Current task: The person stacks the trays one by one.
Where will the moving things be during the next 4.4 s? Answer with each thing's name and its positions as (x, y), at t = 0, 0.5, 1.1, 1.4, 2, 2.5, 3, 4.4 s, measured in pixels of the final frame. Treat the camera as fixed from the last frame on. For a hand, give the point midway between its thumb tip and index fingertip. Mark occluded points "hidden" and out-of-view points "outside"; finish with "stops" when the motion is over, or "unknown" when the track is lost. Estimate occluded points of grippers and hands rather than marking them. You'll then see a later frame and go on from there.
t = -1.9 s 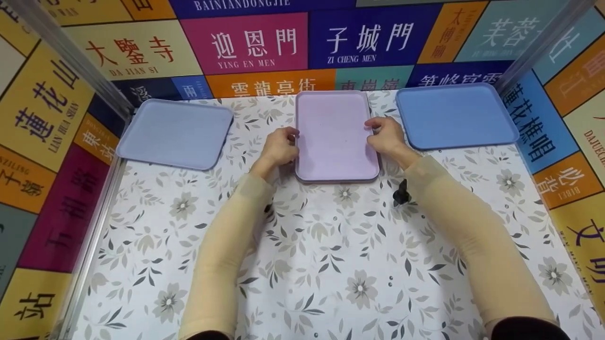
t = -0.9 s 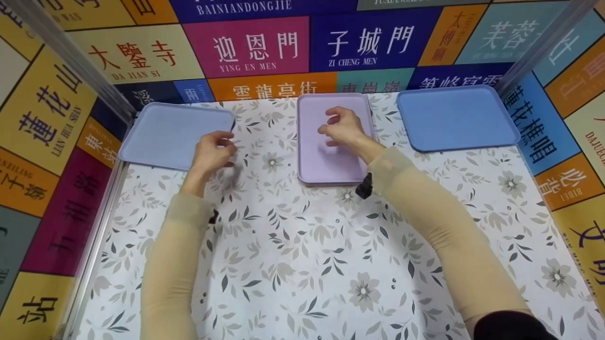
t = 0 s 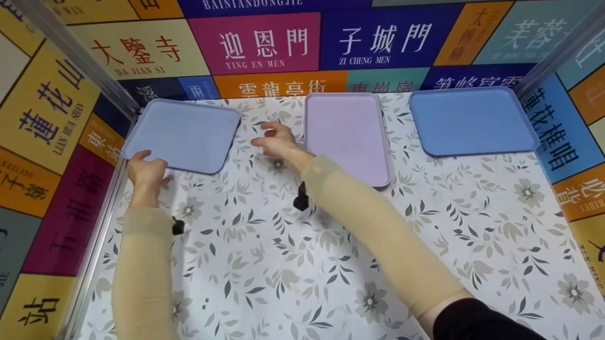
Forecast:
light lavender-blue tray: (182, 136) (184, 134) (183, 133) (182, 131) (183, 131) (178, 121) (187, 122) (257, 144)
left hand: (163, 154) (165, 153) (166, 155) (170, 155) (168, 153) (163, 147) (164, 146) (218, 142)
right hand: (263, 131) (239, 132) (230, 135) (231, 137) (231, 138) (229, 132) (253, 119) (300, 122)

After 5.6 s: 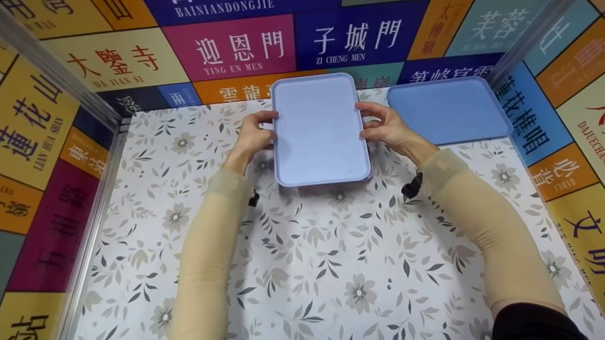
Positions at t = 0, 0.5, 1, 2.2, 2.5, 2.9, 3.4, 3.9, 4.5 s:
light lavender-blue tray: (320, 128) (330, 136) stops
left hand: (282, 122) (293, 127) (297, 130) (307, 117) (330, 115) (374, 118) (408, 125) stops
right hand: (363, 118) (371, 126) (368, 127) (393, 122) (422, 118) (454, 117) (498, 110) (511, 116) (510, 123)

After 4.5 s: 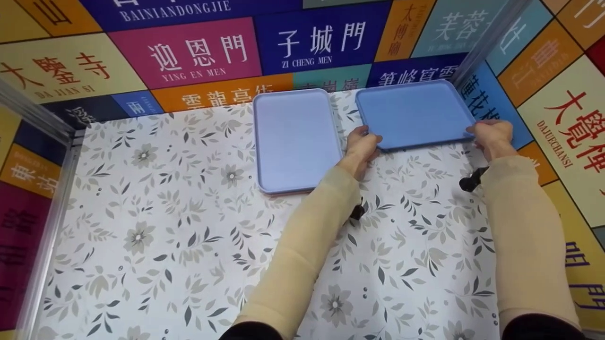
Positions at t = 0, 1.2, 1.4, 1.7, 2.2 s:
darker blue tray: (416, 114) (419, 104) (420, 101) (416, 100) hidden
right hand: (476, 123) (472, 119) (454, 119) (436, 119) unknown

